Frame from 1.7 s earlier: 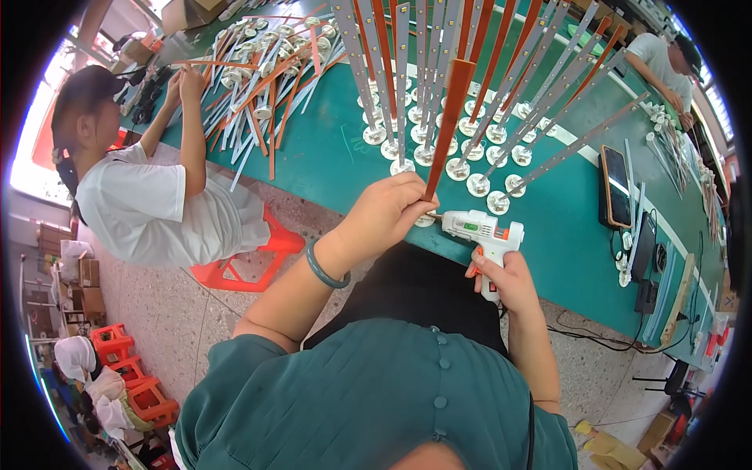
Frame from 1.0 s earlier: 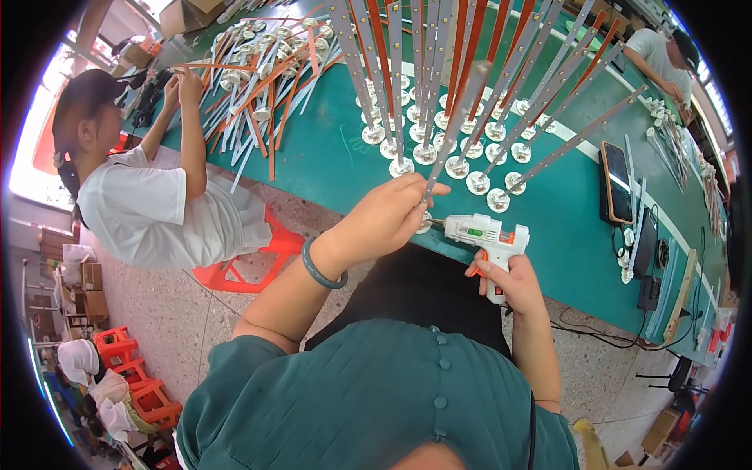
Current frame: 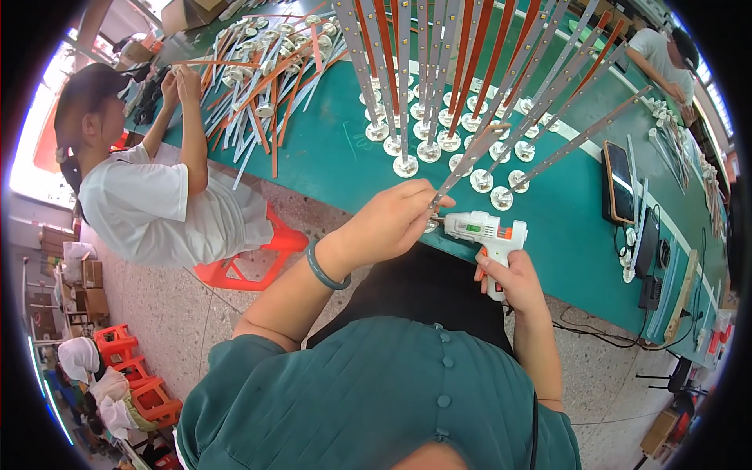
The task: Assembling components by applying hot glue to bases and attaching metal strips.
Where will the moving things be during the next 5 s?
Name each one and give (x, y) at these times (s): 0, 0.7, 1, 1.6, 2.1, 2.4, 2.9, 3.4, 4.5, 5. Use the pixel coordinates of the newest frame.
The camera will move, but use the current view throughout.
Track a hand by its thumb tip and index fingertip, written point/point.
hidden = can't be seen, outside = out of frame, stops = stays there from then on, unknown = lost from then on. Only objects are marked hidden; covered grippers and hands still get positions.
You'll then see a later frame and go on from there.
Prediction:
LED strip with round white base: (463, 167) (287, 90) (320, 71) (339, 71) (328, 72) stops
white hot glue gun: (491, 236) (511, 237) (518, 236) (521, 235) (588, 264) (595, 254) (597, 252) (599, 278) (604, 282) (604, 282)
left hand: (426, 211)/(447, 204) (335, 134)/(345, 122) (343, 105)/(351, 96) (346, 112)/(353, 100) (336, 140)/(321, 109) (351, 180)/(329, 148) (379, 229)/(374, 189) (369, 204)/(374, 177) (371, 208)/(378, 184) (366, 205)/(374, 183)
right hand: (480, 259)/(478, 259) (509, 263)/(498, 252) (514, 260)/(502, 246) (520, 260)/(507, 247) (583, 279)/(569, 268) (596, 268)/(585, 256) (596, 261)/(587, 248) (592, 288)/(599, 277) (633, 272)/(645, 266) (593, 198)/(635, 178)

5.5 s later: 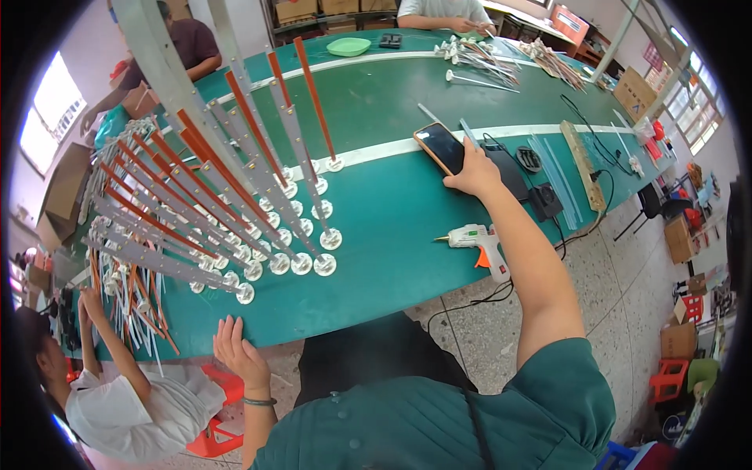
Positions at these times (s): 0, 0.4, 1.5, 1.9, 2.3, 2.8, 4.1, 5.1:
smartphone in orange case: (442, 148) (464, 145) (469, 153) stops
beige power strip: (583, 166) (583, 166) (583, 163) (583, 162) (585, 159) (608, 158) stops
left hand: (243, 340)/(236, 320) (241, 340)/(235, 319) (237, 350)/(229, 328) (250, 362)/(226, 332) (279, 361)/(252, 338) (511, 367)/(497, 354) (497, 317)/(484, 312) (524, 305)/(509, 304)
right hand: (451, 182)/(472, 137) (468, 179)/(491, 143) (584, 203)/(604, 201) (580, 208)/(594, 208) (586, 204)/(598, 201) (612, 190)/(621, 190) (617, 192)/(626, 185) (616, 193)/(624, 183)

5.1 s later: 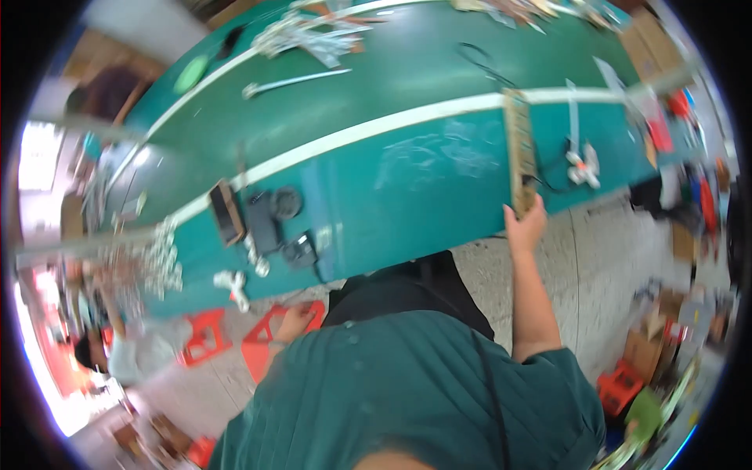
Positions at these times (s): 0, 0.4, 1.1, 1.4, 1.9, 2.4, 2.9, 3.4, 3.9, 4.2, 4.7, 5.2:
white hot glue gun: (233, 284) (233, 284) (233, 284) (233, 284) (245, 277) (288, 235) (434, 189) (466, 160) (457, 165) stops
bunch of clear glue sticks: (325, 218) (325, 218) (313, 196) (344, 190) (366, 186) (427, 197) (463, 195) (481, 181) (443, 192) (390, 188) (364, 196) (364, 196)
black power bank: (263, 223) (263, 223) (263, 223) (263, 223) (263, 223) (263, 223) (263, 223) (263, 223) (263, 223) (263, 223) (263, 213) (279, 213)
small square black fan device: (300, 250) (300, 250) (300, 250) (300, 250) (300, 250) (300, 250) (300, 250) (300, 250) (300, 250) (300, 250) (306, 246) (331, 220)
left hand: (315, 312)/(311, 305) (294, 307)/(293, 298) (290, 264)/(277, 251) (214, 274)/(207, 270) (256, 298)/(264, 299) (300, 279)/(303, 270) (438, 238)/(432, 234) (255, 251)/(249, 248) (264, 254)/(256, 242) (266, 256)/(258, 238) (286, 233)/(262, 213) (291, 220)/(259, 201)
right hand: (511, 207)/(537, 195) (482, 197)/(499, 183) (337, 218)/(337, 183) (367, 201)/(367, 183) (377, 190)/(375, 179) (420, 199)/(425, 205) (444, 209)/(455, 218) (470, 173)/(478, 180) (437, 189)/(447, 189) (392, 184)/(402, 164) (318, 261)/(296, 224) (335, 242)/(328, 196)

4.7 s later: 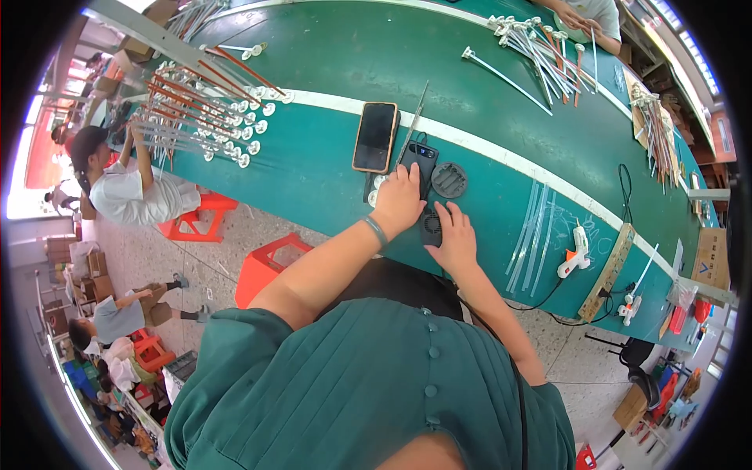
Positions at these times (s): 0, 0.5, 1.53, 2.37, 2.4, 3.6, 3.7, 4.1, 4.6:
black power bank: (417, 168) (428, 179) (434, 180) (436, 181) (437, 183) (441, 219) (435, 218) (429, 227) (468, 236)
small square black fan device: (432, 227) (465, 220) (467, 232) hidden hidden (468, 227) (461, 226) (459, 227) (487, 240)
round black plastic cover: (449, 180) (449, 180) (690, 165) hidden hidden hidden hidden hidden hidden
left hand: (420, 201)/(413, 166) (431, 192)/(413, 152) (432, 203)/(421, 165) (436, 201)/(424, 155) (436, 203)/(424, 157) (452, 231)/(461, 205) (449, 228)/(456, 203) (439, 230)/(441, 213) (478, 239)/(471, 215)
right hand: (430, 246)/(442, 202) (457, 241)/(483, 201) (669, 193)/(672, 202) (460, 263)/(487, 211) (455, 259)/(486, 212) (463, 221)/(482, 184) (467, 211)/(483, 173) (464, 212)/(473, 197) (477, 259)/(501, 229)

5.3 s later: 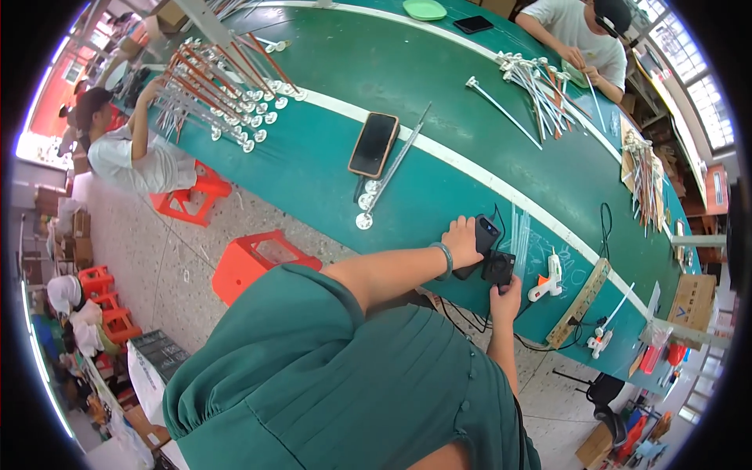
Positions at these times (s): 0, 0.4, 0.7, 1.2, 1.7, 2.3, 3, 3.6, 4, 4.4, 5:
smartphone in orange case: (374, 145) (377, 143) (391, 149) (441, 180) stops
small bunch of LED strips with white bases: (388, 176) (388, 176) (388, 176) (425, 222) (415, 223) stops
left hand: (481, 255)/(470, 221) (379, 154)/(360, 135) (391, 173)/(382, 152) (429, 212)/(429, 184) (296, 241)/(297, 232) (204, 197)/(204, 192) (199, 88)/(202, 81) (181, 99)/(191, 77) (190, 101)/(193, 87) (188, 115)/(196, 87) (162, 82)/(179, 67)
right hand: (496, 288)/(512, 276) (475, 246)/(485, 228) (419, 187)/(426, 180) (451, 217)/(454, 205) (446, 236)/(455, 223) (303, 202)/(303, 192) (264, 196)/(275, 185) (272, 196)/(295, 183) (288, 204)/(305, 191) (286, 206)/(305, 192) (284, 172)/(317, 157)

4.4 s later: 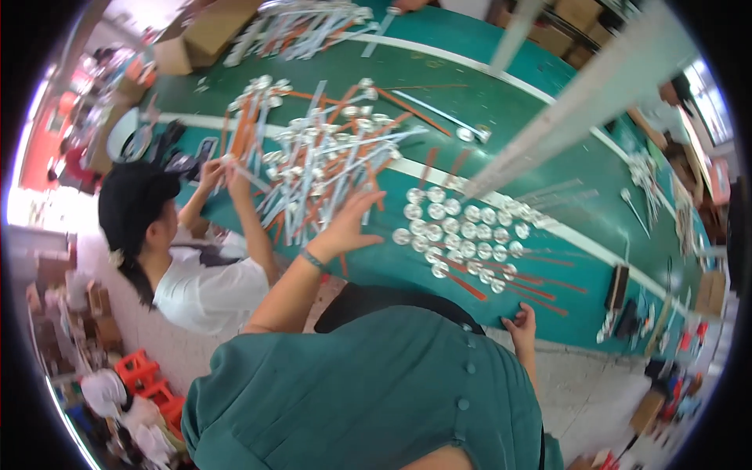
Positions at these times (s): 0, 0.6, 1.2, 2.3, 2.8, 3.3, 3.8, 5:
red plastic stool: (408, 364) (408, 364) hidden (392, 360) (404, 344) hidden hidden hidden
left hand: (380, 240)/(385, 193) (372, 205)/(366, 160) (389, 288)/(391, 286) (385, 378)/(367, 378) (370, 311)/(373, 309) (341, 141)/(338, 135) (289, 223)/(283, 224) (526, 303)/(529, 302)
right hand: (503, 321)/(519, 305) (538, 306)/(558, 286) (531, 294)/(540, 284) (563, 284)/(560, 285) (560, 289)/(559, 288) (559, 298)/(560, 294) (549, 299)/(550, 298) (616, 340)/(615, 338)

